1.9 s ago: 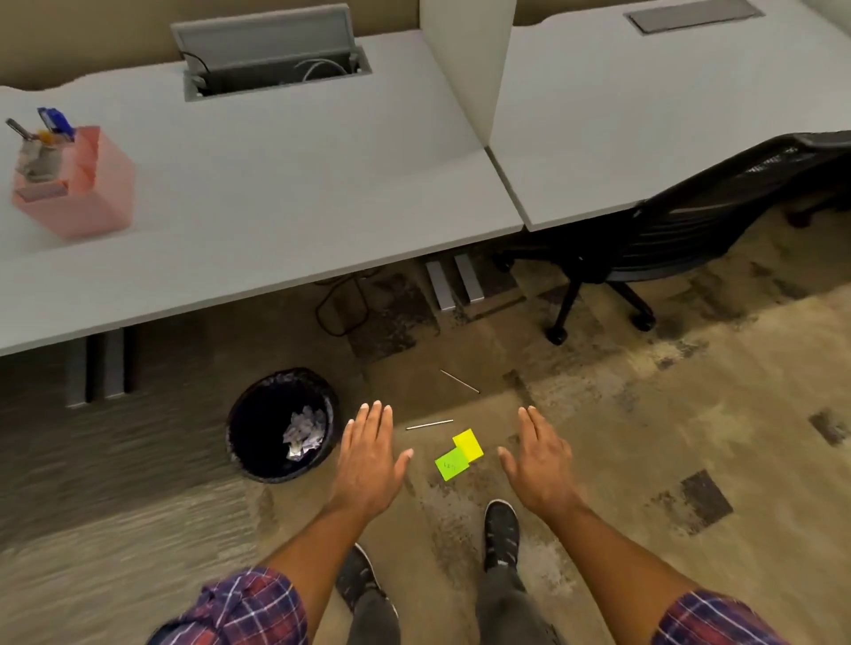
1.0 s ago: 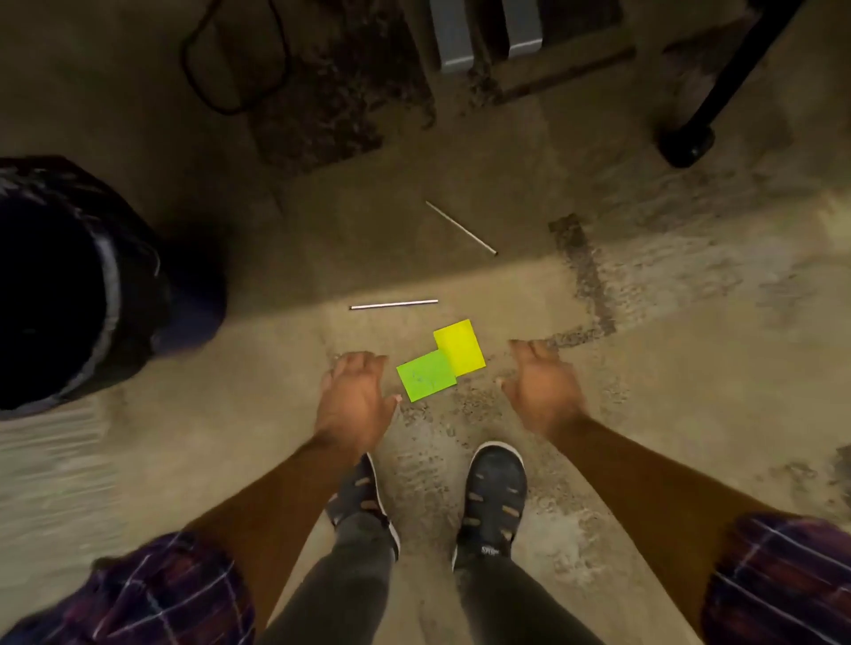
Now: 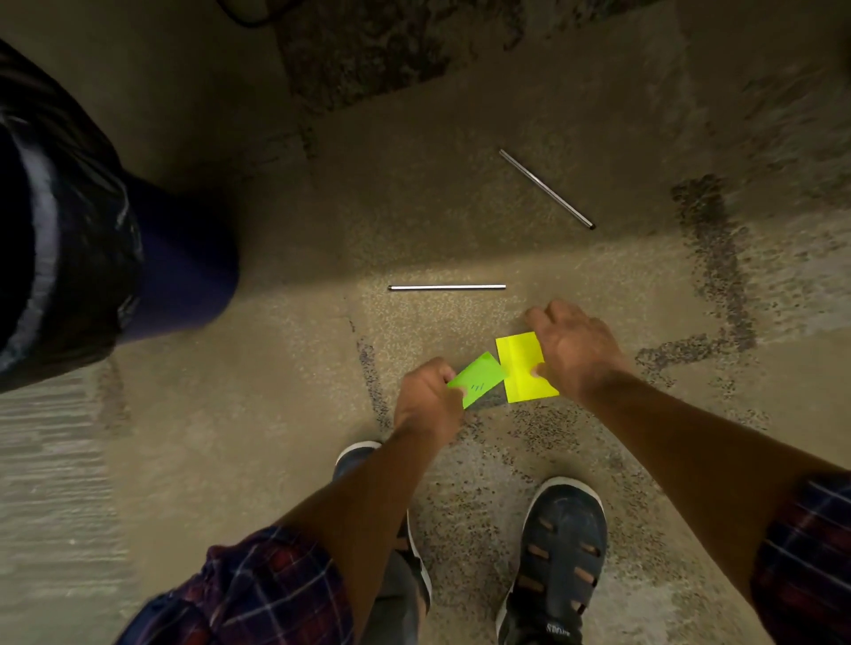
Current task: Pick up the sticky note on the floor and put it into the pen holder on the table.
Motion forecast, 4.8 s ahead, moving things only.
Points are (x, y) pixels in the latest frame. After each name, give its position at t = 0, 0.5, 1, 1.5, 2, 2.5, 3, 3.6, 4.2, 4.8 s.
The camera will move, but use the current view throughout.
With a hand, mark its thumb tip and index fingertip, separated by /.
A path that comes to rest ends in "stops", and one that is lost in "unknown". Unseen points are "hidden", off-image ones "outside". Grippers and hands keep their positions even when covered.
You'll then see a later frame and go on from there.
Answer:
green sticky note: (476, 379) (449, 399) (440, 477) hidden hidden hidden hidden hidden hidden hidden
yellow-orange sticky note pad: (527, 366) (528, 388) (565, 428) hidden hidden hidden hidden hidden hidden hidden
left hand: (454, 388)/(454, 388) (431, 396)/(436, 400) (398, 445)/(395, 443) unknown
right hand: (536, 372)/(534, 324) (543, 390)/(548, 371) (594, 440)/(564, 431) unknown

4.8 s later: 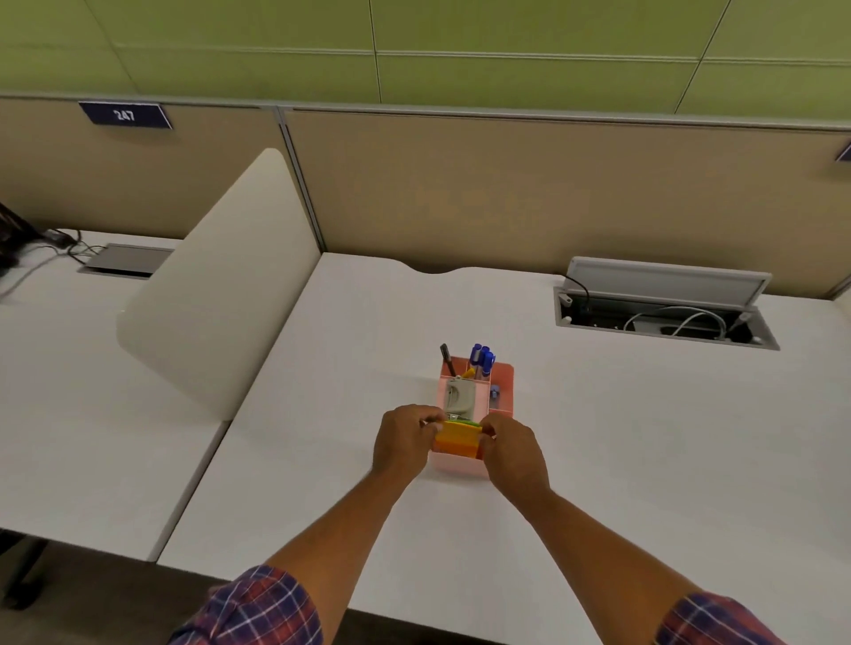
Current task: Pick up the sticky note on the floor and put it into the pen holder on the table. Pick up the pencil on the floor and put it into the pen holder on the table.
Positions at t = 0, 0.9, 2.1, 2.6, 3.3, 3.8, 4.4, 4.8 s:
left hand: (438, 423)/(441, 415) (486, 540)/(446, 498) outside outside outside outside outside outside
right hand: (483, 428)/(480, 434) (571, 517)/(571, 493) outside outside outside outside outside outside

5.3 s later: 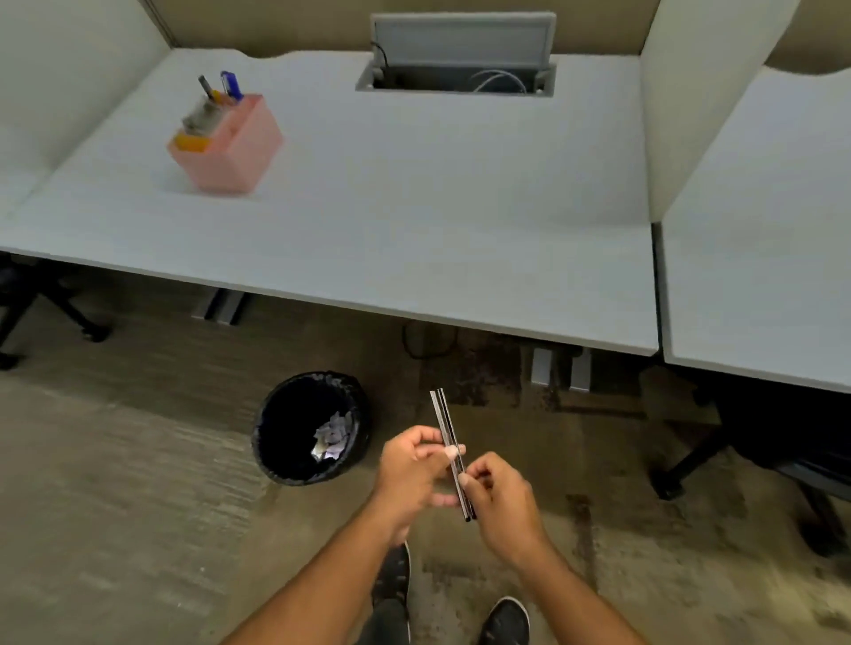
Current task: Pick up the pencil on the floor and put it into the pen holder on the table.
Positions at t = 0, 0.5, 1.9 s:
silver striped pencil: (449, 455) (367, 402) (182, 56)
dark striped pencil: (457, 453) (376, 401) (196, 66)
left hand: (459, 452)/(451, 447) (377, 396)/(373, 387) (157, 132)/(160, 135)
right hand: (465, 479)/(467, 487) (383, 429)/(385, 436) (190, 19)/(188, 17)

